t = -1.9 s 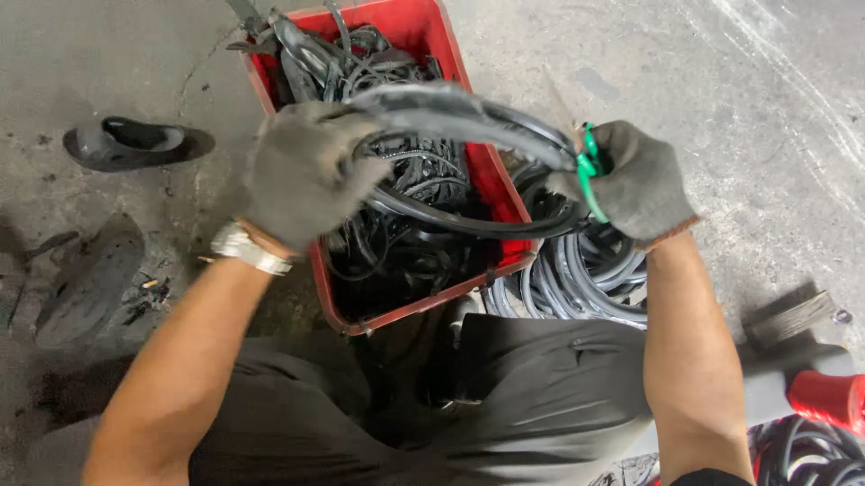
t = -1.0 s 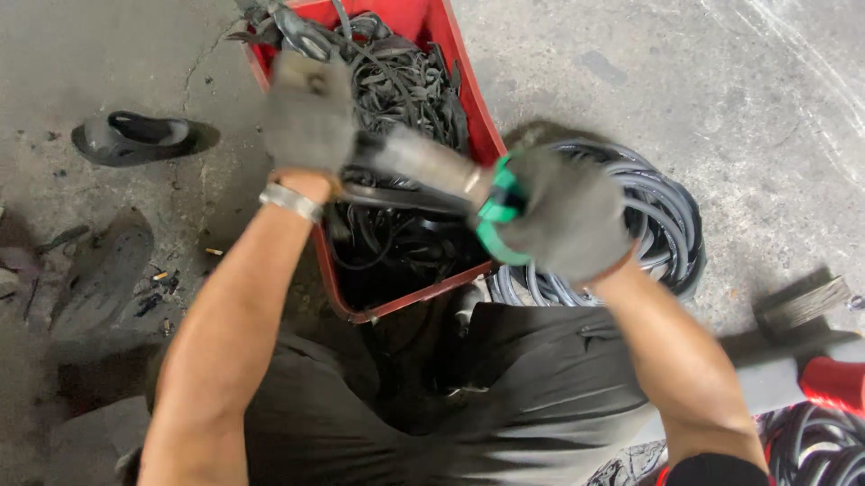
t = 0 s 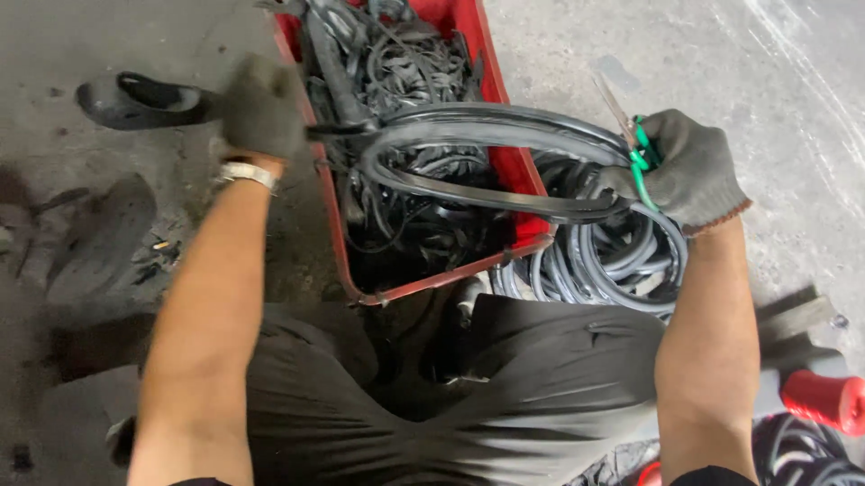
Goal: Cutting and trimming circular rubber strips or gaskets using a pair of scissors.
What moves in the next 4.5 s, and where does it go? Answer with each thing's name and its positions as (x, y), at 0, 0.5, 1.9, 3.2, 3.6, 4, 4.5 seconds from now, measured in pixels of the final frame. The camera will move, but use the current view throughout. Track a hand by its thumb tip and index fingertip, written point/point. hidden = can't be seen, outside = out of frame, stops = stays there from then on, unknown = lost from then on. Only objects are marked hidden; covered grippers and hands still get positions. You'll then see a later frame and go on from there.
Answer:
green-handled scissors: (631, 146) (675, 138) (526, 276) (795, 346) (658, 321) (610, 269) (664, 300)
black rubber ring gasket: (497, 162) (525, 155) (476, 226) (606, 286) (533, 207) (505, 233) (505, 248)
ragged black rubber scrap strip: (327, 132) hidden (409, 105) (343, 135) hidden hidden hidden
left hand: (291, 65)/(278, 80) (431, 127)/(418, 70) (394, 88)/(378, 98) (490, 155)/(473, 176) outside/(490, 24) (632, 217)/(540, 200) (378, 64)/(352, 103)
right hand: (608, 179)/(639, 143) (630, 172)/(661, 143) (498, 317)/(497, 250) (588, 311)/(591, 275) (570, 317)/(577, 259) (550, 297)/(544, 249) (594, 327)/(610, 272)

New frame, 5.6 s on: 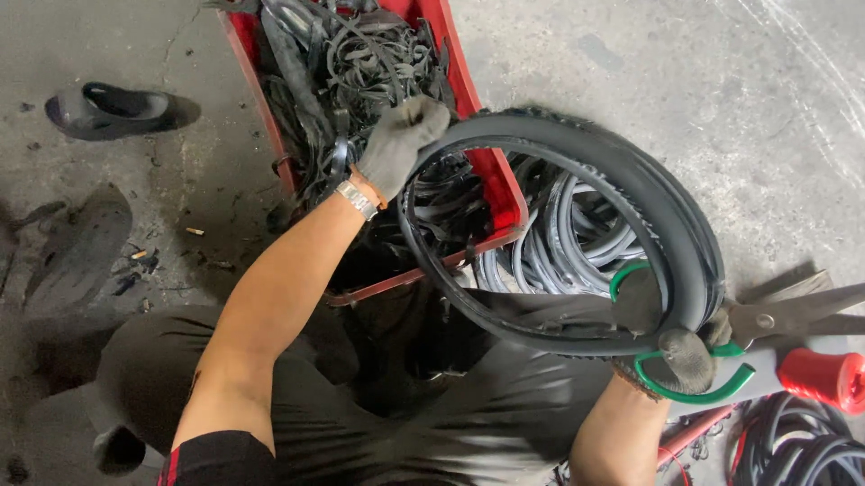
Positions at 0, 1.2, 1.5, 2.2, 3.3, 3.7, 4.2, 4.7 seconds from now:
green-handled scissors: (741, 324) (756, 331) (748, 329) (735, 341) (745, 221) (749, 167) (620, 143) (516, 159)
black rubber ring gasket: (561, 232) (586, 223) (573, 220) (574, 226) (739, 269) (603, 154) (514, 160) (456, 151)
thin black rubber strip: hidden (420, 135) (424, 129) (537, 221) (327, 157) (409, 142) (486, 221) (445, 195)
left hand: (445, 118)/(441, 130) (428, 163)/(424, 170) (416, 146)/(406, 149) (583, 306)/(558, 307) (160, 89)/(145, 102) (416, 116)/(396, 145) (473, 250)/(452, 242) (466, 244)/(451, 243)
right hand: (678, 333)/(676, 310) (688, 340)/(690, 311) (676, 341)/(681, 313) (685, 318)/(703, 289) outside (691, 183)/(694, 166) (580, 158)/(576, 156) (473, 191)/(477, 189)

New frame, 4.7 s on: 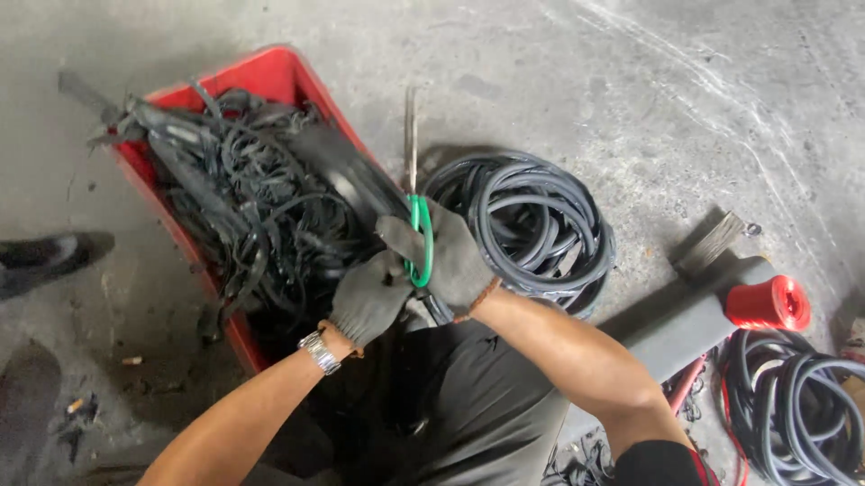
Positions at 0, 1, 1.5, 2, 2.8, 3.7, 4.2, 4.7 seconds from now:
green-handled scissors: (414, 192) (543, 159) (520, 168) (524, 159) (527, 158) (435, 268) (452, 270) (417, 277)
black rubber ring gasket: (368, 196) (444, 206) (438, 218) (436, 212) (439, 214) (340, 192) (336, 183) (279, 200)
thin black rubber strip: (378, 234) (298, 208) (371, 213) (268, 136) (285, 172) hidden hidden hidden
left hand: (409, 276)/(396, 278) (216, 144)/(209, 147) (352, 206)/(351, 195) (247, 143)/(237, 149) (238, 99)/(224, 104) (301, 160)/(342, 147) (237, 189)/(325, 134) (220, 217)/(295, 165)
right hand: (381, 231)/(389, 227) (521, 191)/(509, 191) (499, 197)/(491, 200) (505, 189)/(495, 193) (511, 197)/(498, 201) (409, 281)/(420, 267) (420, 285)/(424, 274) (392, 299)/(391, 275)

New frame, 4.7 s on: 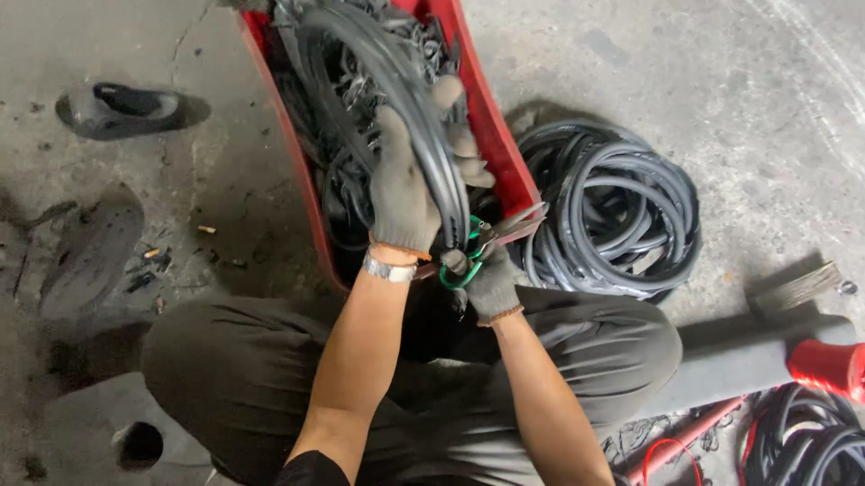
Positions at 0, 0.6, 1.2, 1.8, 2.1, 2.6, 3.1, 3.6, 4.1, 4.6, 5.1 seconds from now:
green-handled scissors: (489, 239) (535, 271) (504, 270) (500, 262) (503, 260) (503, 262) (502, 244) (503, 245) (505, 257) (500, 245) (495, 249)
black rubber ring gasket: (399, 121) (419, 151) (427, 161) (426, 161) (423, 160) (421, 156) (420, 153) (412, 152) (438, 132) (451, 131) (435, 145)
left hand: (380, 125)/(456, 91) (403, 143)/(478, 119) (412, 140)/(477, 116) (416, 149)/(463, 134) (416, 145)/(473, 141) (415, 152)/(473, 129) (414, 141)/(477, 121) (398, 127)/(480, 113) (401, 80)/(444, 50) (443, 115)/(438, 86) (437, 131)/(481, 122)
right hand: (458, 253)/(462, 229) (497, 290)/(539, 287) (488, 294)/(526, 280) (484, 289)/(525, 271) (489, 291)/(529, 276) (492, 288)/(530, 267) (489, 276)/(532, 251) (491, 272)/(527, 261) (491, 284)/(528, 260) (486, 268)/(523, 260) (480, 273)/(519, 254)

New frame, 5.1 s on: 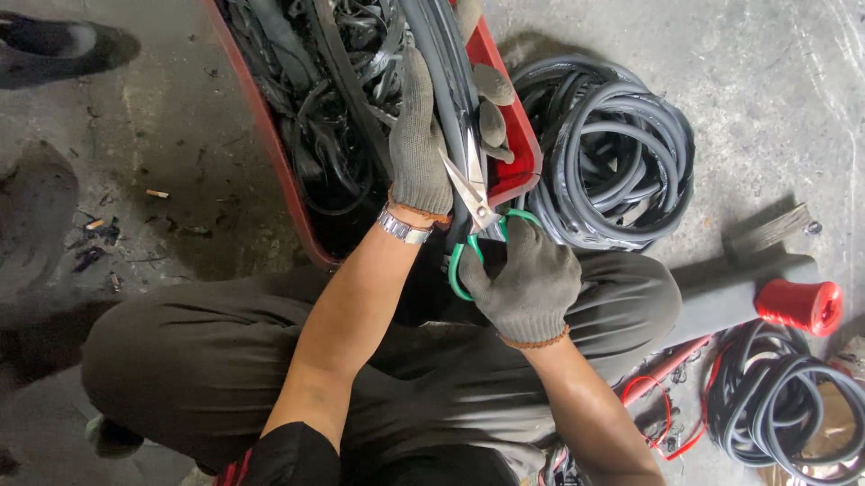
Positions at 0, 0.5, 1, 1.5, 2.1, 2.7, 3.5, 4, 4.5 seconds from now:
green-handled scissors: (482, 215) (483, 213) (494, 207) (503, 207) (506, 199) (512, 204) (478, 200) (481, 196) (487, 193)
black rubber ring gasket: (412, 94) (412, 94) (415, 96) (423, 101) (422, 98) (447, 53) (420, 82) stops
left hand: (415, 77)/(466, 65) (434, 111)/(414, 64) (424, 93)/(421, 60) (429, 78)/(492, 41) (428, 79)/(488, 38) (441, 3)/outside (428, 65)/(468, 24) (429, 60)/(481, 71) (427, 58)/(474, 70)
right hand: (466, 241)/(509, 219) (468, 248)/(508, 226) (481, 240)/(519, 235) (488, 237)/(526, 228) (490, 231)/(529, 221) (496, 241)/(533, 229) (454, 227)/(498, 214) (462, 226)/(497, 221) (474, 222)/(507, 212)

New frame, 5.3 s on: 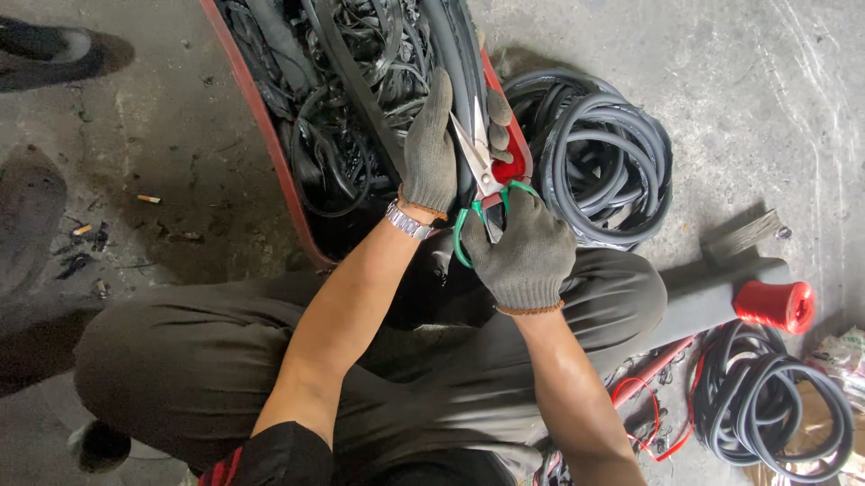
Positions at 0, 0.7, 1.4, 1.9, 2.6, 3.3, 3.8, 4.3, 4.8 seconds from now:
green-handled scissors: (487, 181) (484, 182) (551, 180) (523, 208) (504, 206) (476, 259) (454, 227) (456, 222) (459, 216)
black rubber ring gasket: (426, 88) (426, 90) (428, 88) (415, 92) (411, 90) (417, 107) (415, 116) (417, 115) (420, 112)
left hand: (438, 75)/(491, 102) (437, 81)/(484, 73) (430, 74)/(484, 84) (373, 23)/(442, 26) (384, 45)/(453, 59) (370, 41)/(445, 62) (364, 38)/(409, 44) (369, 44)/(414, 47) (383, 39)/(428, 51)
right hand: (470, 212)/(505, 193) (467, 213)/(507, 192) (526, 205)/(512, 194) (520, 234)/(536, 221) (513, 230)/(492, 238) (463, 285)/(500, 259) (443, 257)/(473, 239) (446, 253)/(476, 250) (449, 243)/(479, 240)

